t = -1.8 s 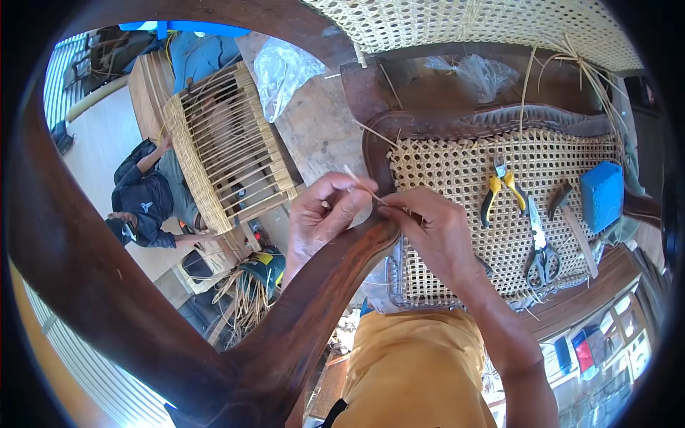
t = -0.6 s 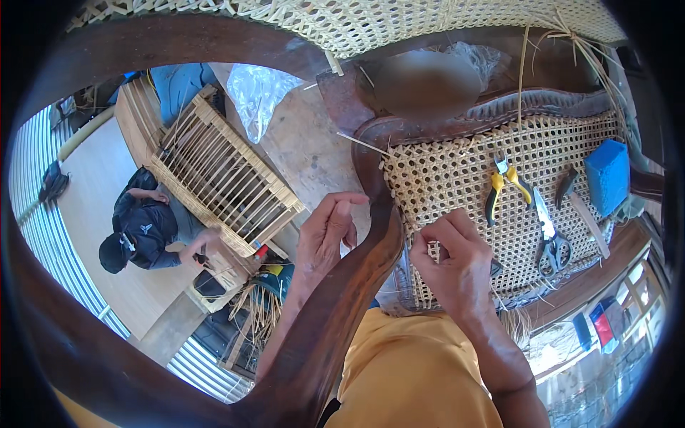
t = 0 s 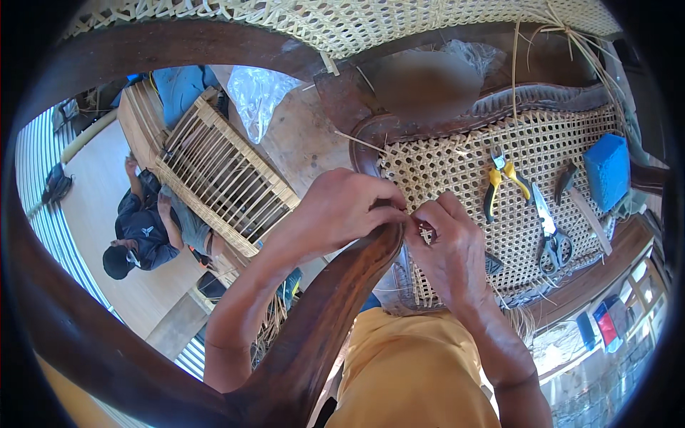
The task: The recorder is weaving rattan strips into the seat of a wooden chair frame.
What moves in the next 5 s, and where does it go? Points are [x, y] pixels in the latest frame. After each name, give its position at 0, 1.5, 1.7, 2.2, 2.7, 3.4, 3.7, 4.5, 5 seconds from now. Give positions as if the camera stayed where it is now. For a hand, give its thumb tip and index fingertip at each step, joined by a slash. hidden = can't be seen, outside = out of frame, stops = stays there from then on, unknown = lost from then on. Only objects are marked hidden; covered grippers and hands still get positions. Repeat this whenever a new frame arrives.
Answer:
long thin rattan strip: [408, 217] [392, 221] [407, 213] [400, 221] [403, 217] [403, 219] [407, 218] [422, 235] [429, 237]
left hand: [393, 211]/[394, 204] [381, 215]/[394, 204] [398, 212]/[410, 200] [370, 168]/[386, 158] [368, 205]/[370, 196] [362, 255]/[361, 244] [417, 279]/[406, 239] [426, 246]/[395, 210] [422, 250]/[404, 214]
right hand: [415, 222]/[422, 220] [398, 235]/[403, 228] [407, 228]/[404, 230] [417, 240]/[421, 239] [415, 234]/[420, 236] [413, 226]/[419, 230] [419, 221]/[423, 216] [432, 260]/[427, 242] [448, 257]/[441, 241]

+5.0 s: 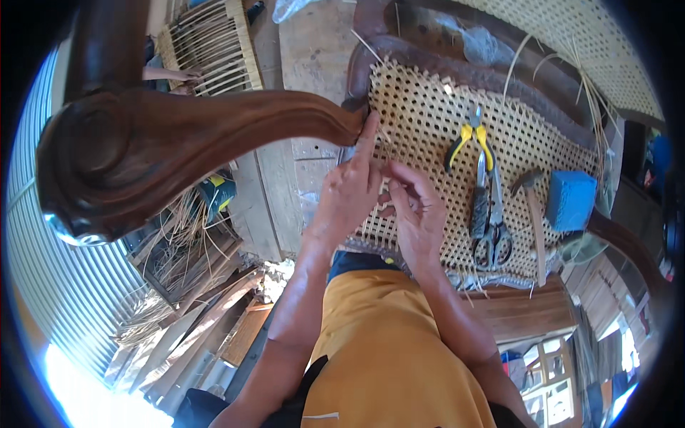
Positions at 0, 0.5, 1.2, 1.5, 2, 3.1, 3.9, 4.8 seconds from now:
wooden-handled hammer: [535, 219] [535, 219] [535, 219] [535, 219] [535, 219] [535, 219] [532, 210] [429, 167]
long thin rattan strip: [384, 160] [382, 154] [382, 137] [382, 140] [381, 131] [374, 133] [381, 137] [377, 133]
left hand: [372, 173]/[371, 130] [373, 167]/[375, 150] [400, 150]/[377, 123] stops
right hand: [395, 185]/[394, 169] [355, 197]/[364, 175] [453, 179]/[456, 171] [444, 137]/[443, 123] [399, 109]/[394, 101] [395, 125]/[377, 106] [531, 207]/[539, 195] [413, 150]/[404, 122]

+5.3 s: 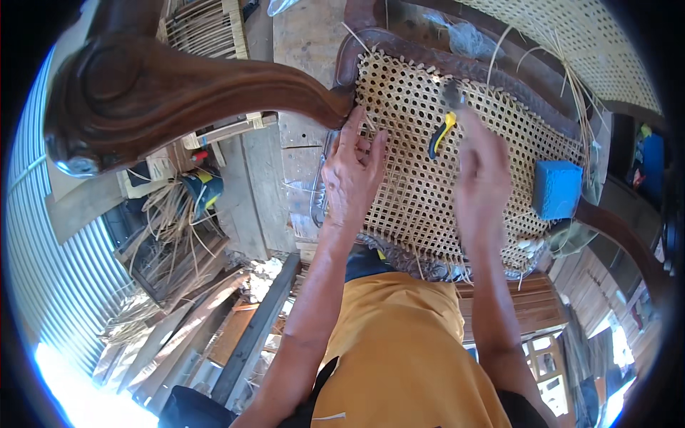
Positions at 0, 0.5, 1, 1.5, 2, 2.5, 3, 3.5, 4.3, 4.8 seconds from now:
wooden-handled hammer: [468, 139] [520, 194] stops
long thin rattan strip: [366, 123] [371, 125] [377, 128] [396, 152] [397, 160] [402, 162] [361, 280] [323, 294] [312, 273] [314, 296]
left hand: [382, 138]/[360, 114] [353, 132]/[375, 107] [353, 103]/[360, 102] [345, 99]/[362, 95] [347, 95]/[363, 90] [368, 90]/[376, 90] [332, 265]/[326, 257] [281, 293]/[286, 276] [225, 249]/[236, 256] [218, 252]/[233, 257]
right hand: [466, 152]/[464, 115] [417, 189]/[425, 179] [375, 150]/[379, 153] [401, 202]/[404, 200] [409, 217]/[408, 215] [415, 219]/[413, 220] [392, 316]/[392, 311] [362, 315]/[363, 311] [388, 304]/[391, 302] [392, 340]/[395, 339]

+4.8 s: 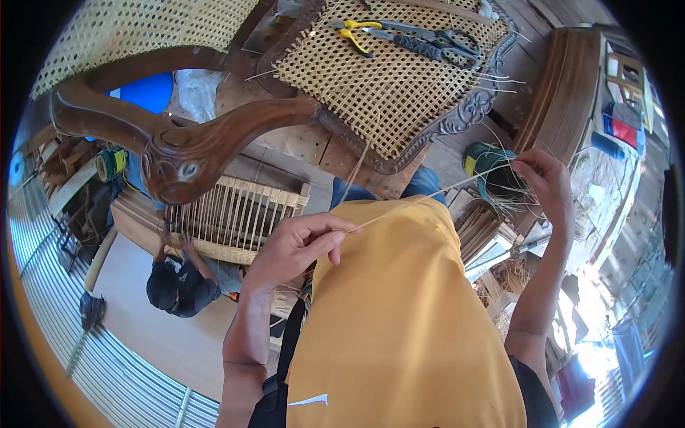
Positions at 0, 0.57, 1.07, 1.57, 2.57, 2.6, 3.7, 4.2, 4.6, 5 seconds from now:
knife with black wrapped handle: [407, 43] [407, 43] [407, 43] [407, 43] hidden hidden [379, 108] [357, 115] [351, 109] [388, 96]
long thin rattan strip: [430, 196] [448, 216] [444, 213] [335, 155] [340, 34] [338, 32] [351, 118] [346, 129] stops
left hand: [340, 239]/[355, 234] [340, 254]/[354, 246] [319, 244]/[331, 239] [297, 211]/[301, 201] [314, 55]/[313, 57] [311, 52]/[309, 54] [323, 82]/[322, 80] [315, 76]/[309, 82] [321, 84]/[317, 88] [357, 89]/[354, 87]
right hand: [517, 166]/[518, 165] [549, 184]/[550, 183] [573, 186]/[574, 183] [438, 210]/[433, 201] [382, 25]/[378, 18] [377, 27]/[373, 20] [379, 101]/[382, 102] [352, 105]/[357, 110] [347, 100]/[353, 104] [379, 92]/[397, 98]

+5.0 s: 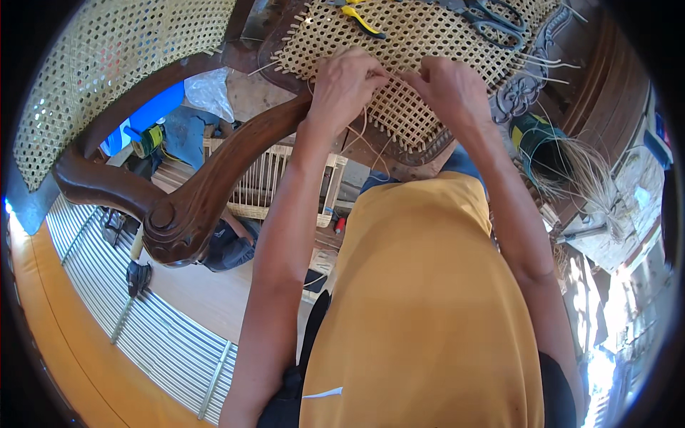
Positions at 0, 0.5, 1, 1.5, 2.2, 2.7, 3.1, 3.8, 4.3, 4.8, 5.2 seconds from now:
knife with black wrapped handle: [412, 79] [382, 99] [372, 81] [397, 84] [385, 78] [410, 84] [399, 96] [478, 86] [394, 67] [563, 97] [436, 87]
long thin rattan strip: [365, 116] [365, 116] [355, 123] [377, 120] [373, 126] [377, 115] [375, 118] [371, 117] [367, 133] [371, 136] [375, 133]
left hand: [373, 74]/[370, 71] [339, 72]/[336, 73] [348, 77]/[345, 75] [376, 76]/[371, 76] [361, 77]/[355, 75] [387, 77]/[380, 76] [362, 69]/[354, 69] [341, 77]/[334, 69] [318, 83]/[313, 88] [314, 75]/[308, 84] [310, 118]/[309, 101]
right hand: [399, 76]/[423, 80] [374, 84]/[385, 89] [365, 76]/[385, 78] [398, 83]/[411, 87] [378, 77]/[393, 77] [406, 80]/[423, 86] [392, 77]/[404, 82] [451, 81]/[468, 82] [405, 74]/[405, 68] [556, 103]/[550, 89] [451, 90]/[443, 73]

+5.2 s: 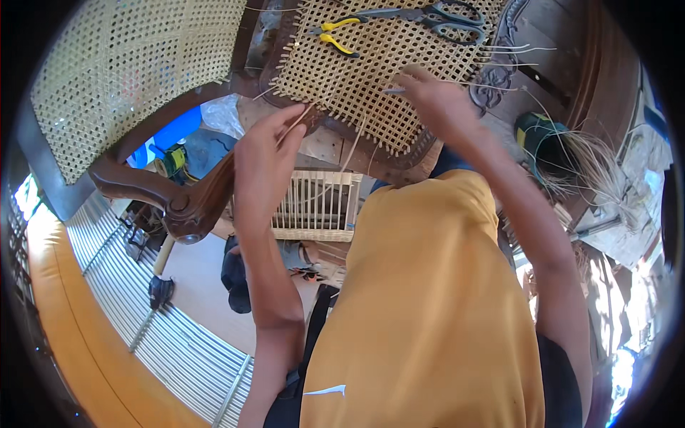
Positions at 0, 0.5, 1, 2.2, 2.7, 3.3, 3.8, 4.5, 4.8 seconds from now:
knife with black wrapped handle: [405, 92] [482, 86] [405, 83] [433, 81] [487, 82] [509, 84] [598, 210] [444, 213] [498, 209]
long thin rattan strip: [355, 139] [344, 137] [363, 90] [372, 79] [397, 84] [405, 85] [551, 193] [350, 144] [331, 132]
left hand: [295, 130]/[296, 117] [309, 115]/[292, 95] [336, 100]/[310, 96] [325, 105]/[316, 107] [326, 106]/[324, 102] [321, 105]/[321, 101] [512, 189]/[507, 171] [354, 218]/[355, 199] [321, 218]/[323, 218]
right hand: [425, 93]/[417, 79] [485, 89]/[477, 79] [429, 89]/[418, 74] [429, 86]/[433, 75] [476, 85]/[480, 76] [496, 85]/[502, 78] [578, 212]/[578, 207] [433, 229]/[448, 222] [478, 230]/[487, 224]

